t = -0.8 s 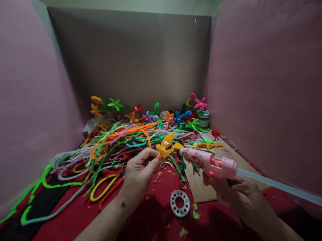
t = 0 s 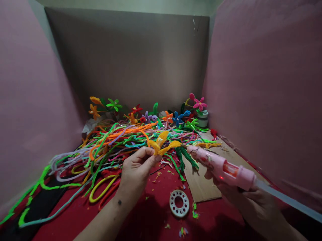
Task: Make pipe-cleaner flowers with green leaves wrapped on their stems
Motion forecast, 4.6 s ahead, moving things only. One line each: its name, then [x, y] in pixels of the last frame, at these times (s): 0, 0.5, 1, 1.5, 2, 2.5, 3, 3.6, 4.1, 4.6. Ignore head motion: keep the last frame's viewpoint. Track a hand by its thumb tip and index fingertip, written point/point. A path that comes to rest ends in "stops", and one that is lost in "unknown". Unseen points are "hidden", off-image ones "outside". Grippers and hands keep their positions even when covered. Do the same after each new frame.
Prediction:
pink hot glue gun: [223, 171] [239, 166] [228, 160] [234, 165] stops
yellow pipe-cleaner flower on a stem: [159, 146] [156, 144] [155, 143] [158, 146] [161, 149] [163, 150] [164, 151] [164, 152] [168, 154] [170, 156]
left hand: [160, 156]/[157, 159] [159, 153]/[156, 157] [160, 153]/[157, 156] [164, 156]/[162, 153] [166, 161]/[164, 163] [166, 162]/[165, 161] [166, 165]/[161, 166] [166, 166]/[161, 166] [169, 169]/[167, 164] [171, 168]/[171, 164]
right hand: [215, 183]/[206, 171] [248, 174]/[241, 162] [236, 162]/[230, 151] [176, 160]/[172, 153] [168, 158]/[167, 156] [169, 160]/[168, 163] [169, 161]/[167, 164] [165, 161]/[165, 160] [164, 163]/[164, 159] [166, 167]/[166, 164]

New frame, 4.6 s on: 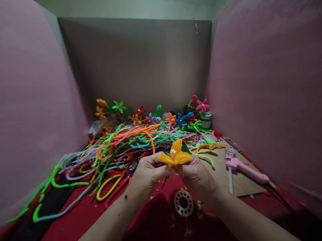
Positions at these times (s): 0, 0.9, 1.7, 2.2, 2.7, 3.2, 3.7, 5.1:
yellow pipe-cleaner flower on a stem: [175, 156] [179, 153] [179, 151] [163, 141] [164, 141] [161, 141] [175, 150] [144, 133]
yellow pipe-cleaner petal: [204, 147] [204, 147] [204, 147] [204, 147] [202, 145] [203, 142] [188, 156] [154, 133]
left hand: [176, 168]/[176, 164] [172, 167]/[170, 175] [179, 169]/[183, 181] [168, 157]/[170, 164] [169, 157]/[171, 165] [167, 155]/[170, 159] [181, 169]/[185, 165] [152, 145]/[153, 145]
right hand: [172, 166]/[171, 164] [169, 165]/[166, 158] [172, 166]/[161, 156] [213, 138]/[206, 137] [206, 144]/[205, 142] [207, 134]/[204, 135] [190, 153]/[192, 151] unknown

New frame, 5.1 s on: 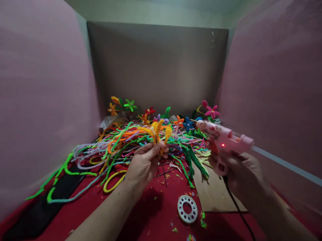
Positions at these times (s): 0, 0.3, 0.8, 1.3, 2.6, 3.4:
pink hot glue gun: hidden [194, 145] [189, 151] stops
yellow pipe-cleaner flower on a stem: [156, 133] [145, 129] [151, 132] stops
yellow pipe-cleaner petal: [168, 133] [155, 129] [160, 134] stops
left hand: [163, 145]/[163, 145] [154, 139]/[154, 140] [157, 142]/[158, 142] stops

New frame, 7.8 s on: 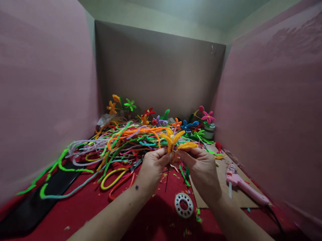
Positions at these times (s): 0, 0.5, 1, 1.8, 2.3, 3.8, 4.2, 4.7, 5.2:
yellow pipe-cleaner flower on a stem: [171, 141] [174, 143] [174, 142] [173, 145] [176, 145] [178, 147] stops
yellow pipe-cleaner petal: [187, 146] [183, 145] [183, 142] [178, 146] [180, 149] hidden hidden hidden hidden
left hand: [176, 153]/[181, 153] [177, 157]/[181, 157] [178, 161]/[180, 162] [180, 163]/[179, 167] [179, 159]/[183, 165] [176, 159]/[174, 174] [177, 160]/[178, 167] [180, 159]/[183, 168] [181, 161]/[179, 176]
right hand: [177, 151]/[176, 150] [174, 150]/[175, 150] [175, 149]/[177, 153] [173, 154]/[171, 152] [176, 153]/[174, 152] [178, 156]/[174, 165] [177, 152]/[174, 147] [178, 158]/[174, 148] [177, 157]/[172, 152]

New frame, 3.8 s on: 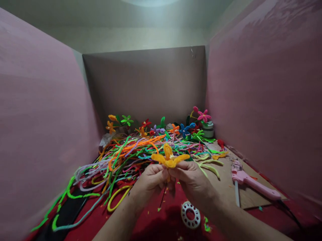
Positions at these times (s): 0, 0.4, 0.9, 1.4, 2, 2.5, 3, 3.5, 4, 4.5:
yellow pipe-cleaner flower on a stem: [170, 159] [172, 154] [170, 154] [171, 156] [169, 156] [162, 148] [162, 148] [169, 154] [171, 155] [173, 158]
yellow pipe-cleaner petal: [220, 156] [220, 156] [220, 156] [220, 156] [220, 156] [218, 156] [218, 138] [202, 164] [195, 165] [195, 161]
left hand: [169, 171]/[170, 186] [173, 170]/[175, 177] [174, 170]/[179, 178] [175, 172]/[175, 187] [173, 172]/[176, 180] [168, 165]/[169, 166] [167, 163]/[169, 165] [175, 169]/[177, 173] [180, 171]/[181, 173] [181, 173]/[184, 173]
right hand: [169, 168]/[167, 178] [170, 163]/[166, 159] [170, 169]/[166, 160] [170, 169]/[165, 164] [175, 176]/[169, 168] [214, 150]/[215, 150] [216, 145]/[215, 146] [190, 173]/[190, 169] [185, 173]/[183, 166] [185, 165]/[183, 164]

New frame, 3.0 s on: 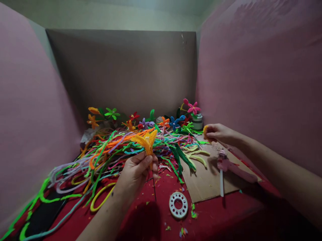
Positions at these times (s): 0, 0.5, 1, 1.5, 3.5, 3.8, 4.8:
pink hot glue gun: [230, 167] [230, 167] [230, 167] [230, 167] [230, 148] [174, 132] [171, 149]
yellow pipe-cleaner flower on a stem: [147, 143] [155, 148] [157, 149] [160, 152] [147, 144] [133, 140] [139, 141]
yellow pipe-cleaner petal: [205, 131] [189, 157] [182, 159] [181, 155] [160, 145] [143, 138] [148, 142]
left hand: [153, 158]/[156, 160] [161, 164]/[164, 167] [166, 166]/[168, 167] [168, 167]/[171, 166] [154, 157]/[158, 158] [139, 149]/[145, 152] [145, 152]/[150, 154]
right hand: [204, 137]/[203, 138] [177, 167]/[176, 162] [171, 167]/[170, 160] [172, 159]/[170, 158] [229, 158]/[225, 152] [181, 138]/[174, 143] [176, 154]/[178, 164]

